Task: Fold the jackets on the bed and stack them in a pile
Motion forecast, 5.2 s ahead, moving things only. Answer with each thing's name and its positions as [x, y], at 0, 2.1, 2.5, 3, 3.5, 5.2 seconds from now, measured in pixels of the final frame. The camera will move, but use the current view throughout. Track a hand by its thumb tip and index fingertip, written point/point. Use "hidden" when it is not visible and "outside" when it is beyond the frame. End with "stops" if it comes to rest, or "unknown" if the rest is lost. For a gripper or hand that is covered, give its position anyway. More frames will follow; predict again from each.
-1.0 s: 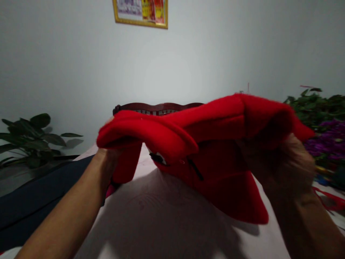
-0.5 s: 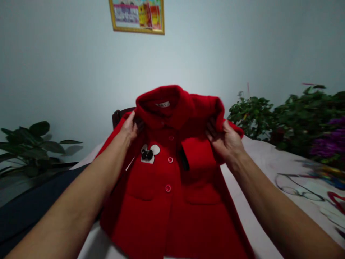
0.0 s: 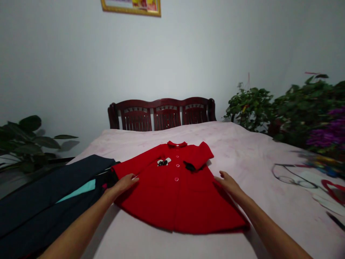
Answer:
red wool coat: [177, 187] [173, 187] [180, 186] [184, 194] [183, 200] [180, 181]
left hand: [143, 178]/[139, 178] [134, 156]/[132, 156] [169, 143]/[166, 138] [139, 184]/[137, 185] [146, 211]/[156, 197] [160, 168]/[156, 170]
right hand: [214, 176]/[217, 171] [179, 167]/[179, 160] [181, 166]/[180, 161] [216, 184]/[216, 184] [220, 191]/[209, 185] unknown

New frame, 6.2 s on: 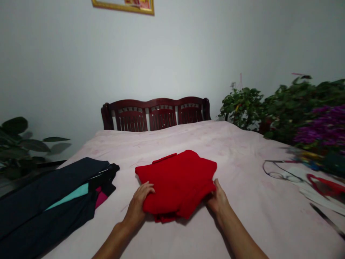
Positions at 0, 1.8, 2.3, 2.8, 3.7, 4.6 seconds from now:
red wool coat: [178, 183] [234, 155] stops
navy jacket with teal panels: [49, 198] [49, 198] [49, 198] outside [134, 217] [142, 161]
left hand: [148, 204]/[155, 194] [145, 212]/[153, 205] [140, 220]/[149, 208] outside outside [97, 160]/[99, 154]
right hand: [213, 175]/[197, 176] [237, 165]/[240, 163] [187, 194]/[183, 190] [188, 193]/[184, 191] [195, 186]/[194, 182] [168, 156]/[171, 148]

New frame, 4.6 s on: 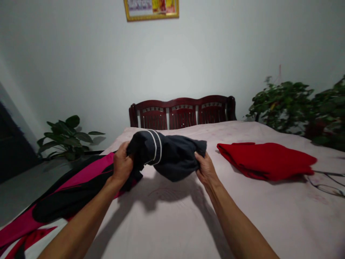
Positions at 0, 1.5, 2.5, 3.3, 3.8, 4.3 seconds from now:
navy jacket with teal panels: [167, 155] [191, 191] [199, 197] [173, 197] [171, 192] [190, 191]
left hand: [135, 149]/[137, 144] [168, 181]/[170, 176] [182, 191]/[181, 181] [135, 176]/[131, 174] [137, 166]/[136, 164] [158, 177]/[161, 176]
right hand: [193, 152]/[195, 145] [235, 187]/[236, 179] [242, 195]/[241, 195] [221, 174]/[220, 168] [205, 165]/[209, 164] [236, 183]/[237, 183]

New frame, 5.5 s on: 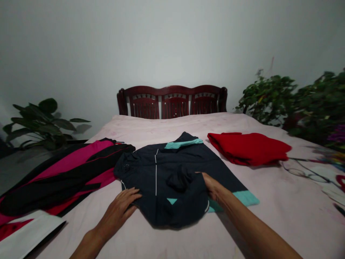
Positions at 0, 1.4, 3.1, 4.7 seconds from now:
navy jacket with teal panels: [178, 180] [174, 166] [177, 173] [175, 175]
left hand: [135, 205]/[141, 196] [139, 175]/[136, 177] [125, 194]/[130, 193] [154, 150]/[150, 151]

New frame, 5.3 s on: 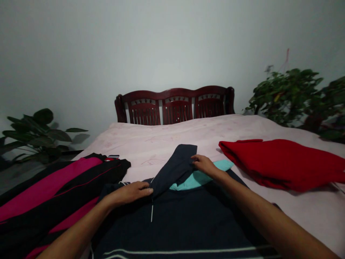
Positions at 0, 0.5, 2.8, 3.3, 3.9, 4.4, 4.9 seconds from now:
navy jacket with teal panels: [183, 212] [178, 214] [192, 215] [189, 215] stops
left hand: [153, 191]/[150, 196] [144, 183]/[144, 187] [140, 185]/[139, 189] [119, 192]/[125, 180] [138, 180]/[139, 182] [186, 197]/[186, 186] [219, 225]/[211, 202]

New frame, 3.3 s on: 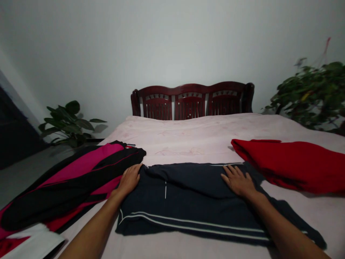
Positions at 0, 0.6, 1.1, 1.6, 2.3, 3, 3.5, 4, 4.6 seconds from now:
navy jacket with teal panels: [197, 200] [196, 198] [197, 198] [198, 198] [195, 196] [170, 196] [171, 198] [198, 204] [172, 202]
left hand: [138, 174]/[142, 165] [153, 166]/[153, 169] [197, 184]/[197, 175] [225, 210]/[218, 192] [217, 189]/[209, 169] [178, 175]/[177, 165] [187, 189]/[182, 175] [189, 170]/[204, 173] [176, 198]/[173, 181]
right hand: [223, 175]/[223, 167] [224, 173]/[227, 166] [252, 178]/[264, 179] [257, 186]/[257, 189] [233, 162]/[229, 163] [178, 216]/[172, 199] [210, 185]/[205, 182] [203, 166]/[199, 165] [178, 177]/[179, 166]

